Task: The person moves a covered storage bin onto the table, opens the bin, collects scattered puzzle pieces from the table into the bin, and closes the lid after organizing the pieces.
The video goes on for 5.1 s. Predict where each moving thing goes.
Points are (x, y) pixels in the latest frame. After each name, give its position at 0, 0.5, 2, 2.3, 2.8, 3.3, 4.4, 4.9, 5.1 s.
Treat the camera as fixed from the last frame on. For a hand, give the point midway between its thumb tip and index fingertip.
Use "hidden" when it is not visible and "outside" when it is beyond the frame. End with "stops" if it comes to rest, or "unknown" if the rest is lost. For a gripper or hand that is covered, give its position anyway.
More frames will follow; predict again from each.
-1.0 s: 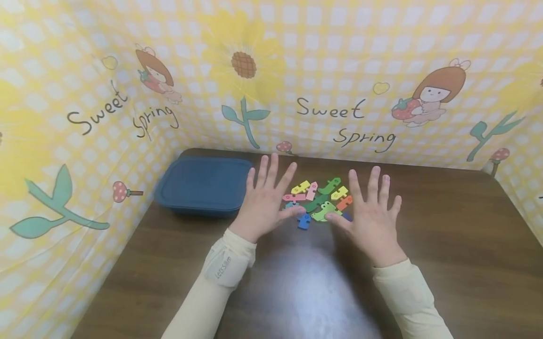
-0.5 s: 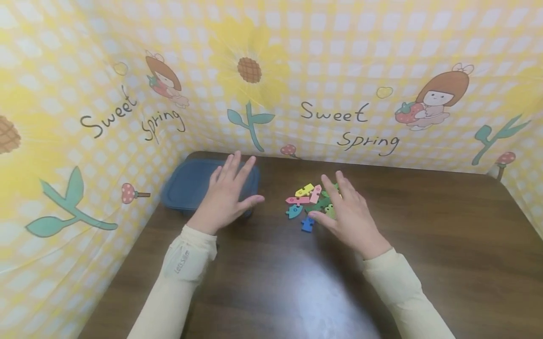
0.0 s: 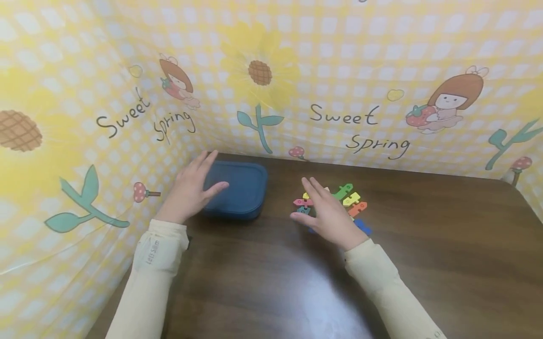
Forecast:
dark blue storage bin: (226, 201) (226, 201) (223, 195) (225, 193) (234, 190) (252, 190) (321, 218) (339, 252) (343, 264)
dark blue bin lid: (224, 187) (224, 187) (221, 183) (225, 180) (234, 176) (253, 177) (323, 206) (341, 242) (344, 253)
left hand: (215, 167) (188, 168) (182, 189) (183, 186) (191, 183) (204, 183) (255, 207) (274, 241) (278, 252)
right hand: (288, 195) (268, 193) (249, 192) (252, 190) (260, 185) (278, 184) (351, 218) (367, 254) (374, 267)

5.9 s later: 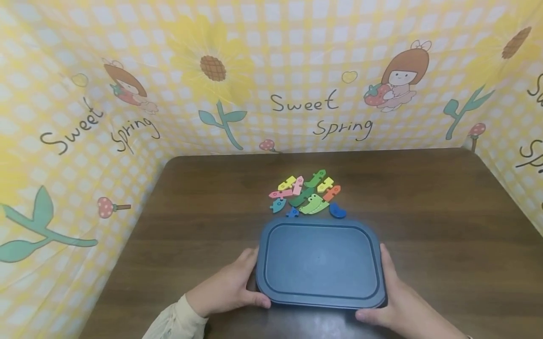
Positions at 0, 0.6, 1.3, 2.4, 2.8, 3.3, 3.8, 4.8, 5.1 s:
dark blue bin lid: (320, 261) (321, 263) (321, 259) (317, 242) (311, 221) (307, 226) (297, 223) (272, 207) (249, 195)
left hand: (262, 267) (259, 266) (259, 265) (246, 248) (229, 234) (225, 245) (218, 234) (202, 229) (186, 225)
right hand: (358, 272) (363, 258) (365, 256) (367, 237) (373, 243) (369, 240) (349, 243) (321, 213) (295, 193)

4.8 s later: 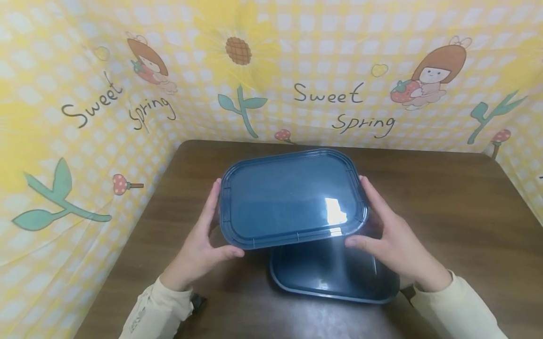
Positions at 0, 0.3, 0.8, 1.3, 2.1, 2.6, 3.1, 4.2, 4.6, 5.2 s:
dark blue storage bin: (334, 264) (334, 264) (334, 264) (334, 264) (334, 264) (334, 264) (334, 264) (336, 260) (344, 272) (370, 258)
dark blue bin lid: (293, 199) (271, 184) (239, 171) (221, 173) (223, 192) (227, 196) stops
left hand: (222, 215) (205, 211) (185, 203) (172, 205) (184, 221) (192, 228) (230, 228) (272, 255) (279, 257) (301, 223)
right hand: (342, 208) (317, 186) (275, 157) (250, 154) (243, 166) (242, 166) (268, 155) (360, 228) (370, 241) (408, 245)

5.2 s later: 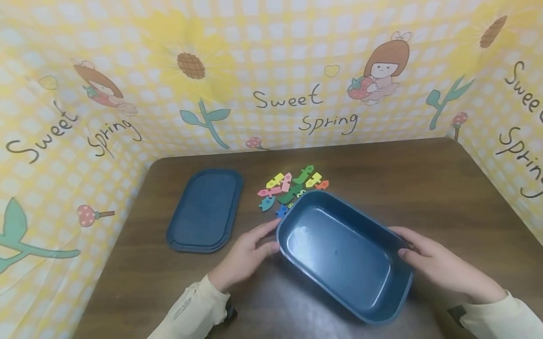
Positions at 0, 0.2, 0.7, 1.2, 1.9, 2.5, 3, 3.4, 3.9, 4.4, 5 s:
dark blue storage bin: (344, 255) (353, 241) (368, 217) (387, 193) (398, 187) (400, 190) (401, 192) (390, 192) stops
left hand: (274, 229) (280, 210) (306, 190) (326, 163) (348, 172) (351, 178) (345, 175) (282, 177) (258, 202) (257, 204) (254, 206)
right hand: (378, 238) (388, 234) (404, 232) (417, 220) (415, 208) (422, 213) (426, 211) (422, 212) (408, 206) stops

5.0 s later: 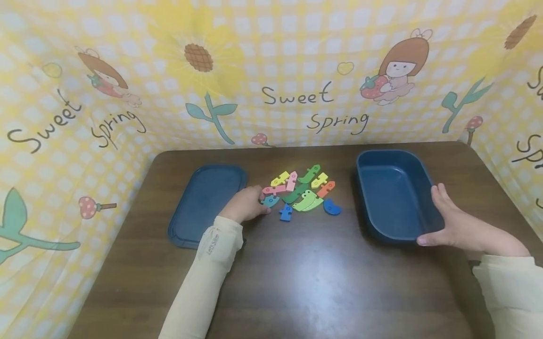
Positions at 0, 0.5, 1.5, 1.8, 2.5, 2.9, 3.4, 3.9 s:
teal puzzle piece: (270, 202) (272, 201) (274, 202) (277, 198) (286, 189) (294, 184) (311, 176) (329, 169)
left hand: (259, 205) (258, 202) (260, 204) (263, 201) (272, 193) (281, 187) (296, 180) (313, 172)

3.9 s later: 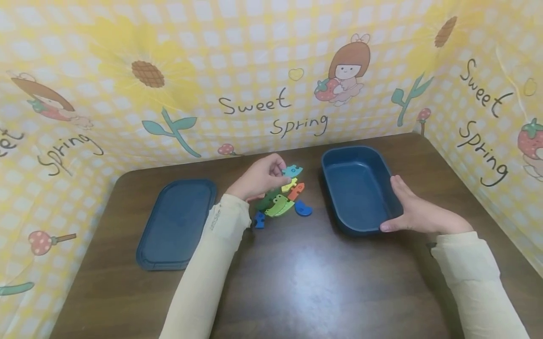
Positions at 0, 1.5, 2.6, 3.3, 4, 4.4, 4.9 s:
teal puzzle piece: (293, 171) (384, 140) (358, 168) (361, 171) (356, 170) stops
left hand: (279, 176) (366, 143) (347, 173) (348, 169) (337, 130) (306, 146) (281, 179)

